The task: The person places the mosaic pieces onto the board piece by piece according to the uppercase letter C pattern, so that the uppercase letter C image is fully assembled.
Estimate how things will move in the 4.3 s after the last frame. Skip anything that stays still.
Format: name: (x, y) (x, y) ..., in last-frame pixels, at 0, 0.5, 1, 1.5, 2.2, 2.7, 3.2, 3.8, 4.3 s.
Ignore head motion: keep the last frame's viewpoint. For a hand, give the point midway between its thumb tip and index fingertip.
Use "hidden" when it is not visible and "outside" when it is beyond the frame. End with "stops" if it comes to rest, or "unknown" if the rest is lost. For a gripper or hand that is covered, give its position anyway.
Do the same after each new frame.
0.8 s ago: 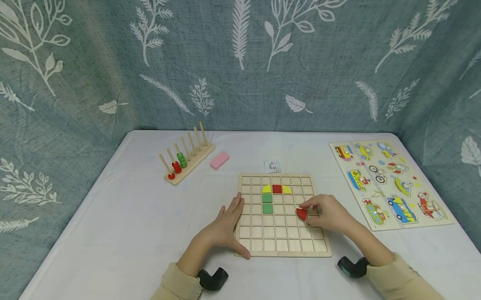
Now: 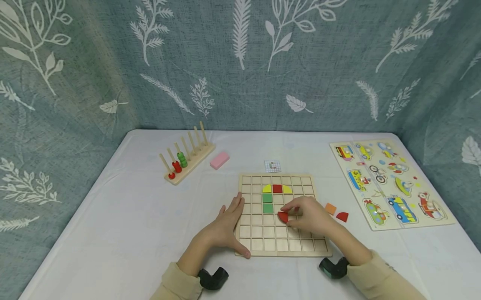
red quarter-circle mosaic piece: (283, 217) (275, 218) (271, 218) stops
right hand: (273, 216) (266, 217) (262, 218) (260, 217) (259, 217) (262, 215) (270, 212) (286, 206) (299, 202)

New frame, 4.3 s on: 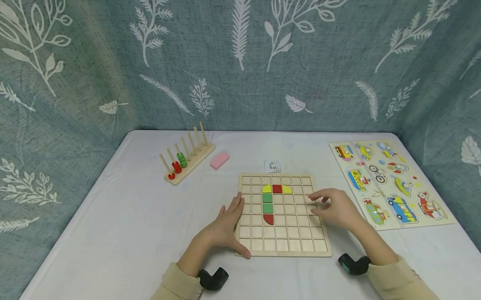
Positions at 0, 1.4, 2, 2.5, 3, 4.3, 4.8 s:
orange square mosaic piece: hidden (329, 209) (330, 209) (330, 208) (327, 207) (301, 215) (290, 217)
right hand: (299, 202) (317, 206) (319, 208) (320, 207) (317, 207) (291, 214) (280, 215)

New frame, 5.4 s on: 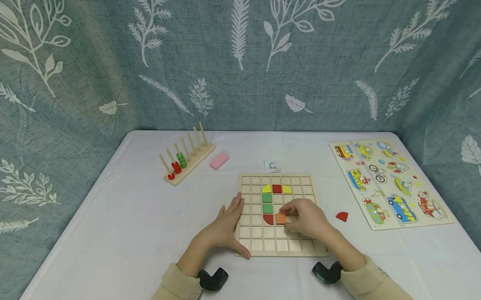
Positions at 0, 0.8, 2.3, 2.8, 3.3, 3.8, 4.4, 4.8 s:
right hand: (272, 217) (271, 218) (297, 207) (309, 206) (317, 207) (327, 209) (332, 206) (331, 205)

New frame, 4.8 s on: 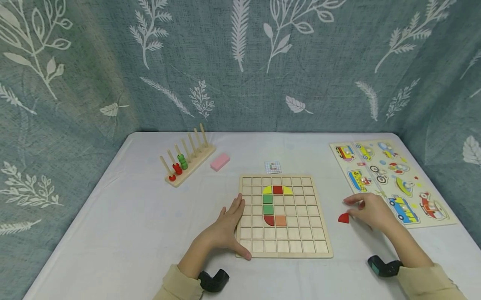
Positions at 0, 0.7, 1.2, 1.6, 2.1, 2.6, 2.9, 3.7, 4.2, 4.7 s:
red quarter-circle mosaic piece: (343, 218) (342, 222) (338, 225) (336, 226) (337, 228) (338, 227) (336, 225) (321, 222) (308, 221) (300, 221)
right hand: (332, 206) (331, 211) (325, 219) (321, 223) (322, 226) (322, 226) (321, 224) (308, 220) (295, 220) (288, 220)

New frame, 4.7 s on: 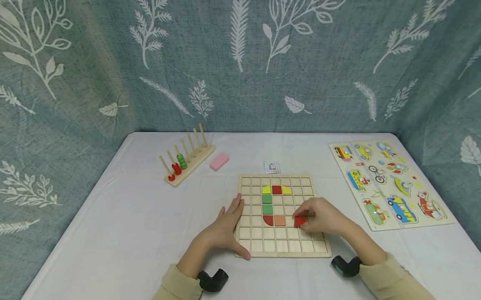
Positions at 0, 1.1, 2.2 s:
right hand: (287, 220) (278, 217) (276, 217)

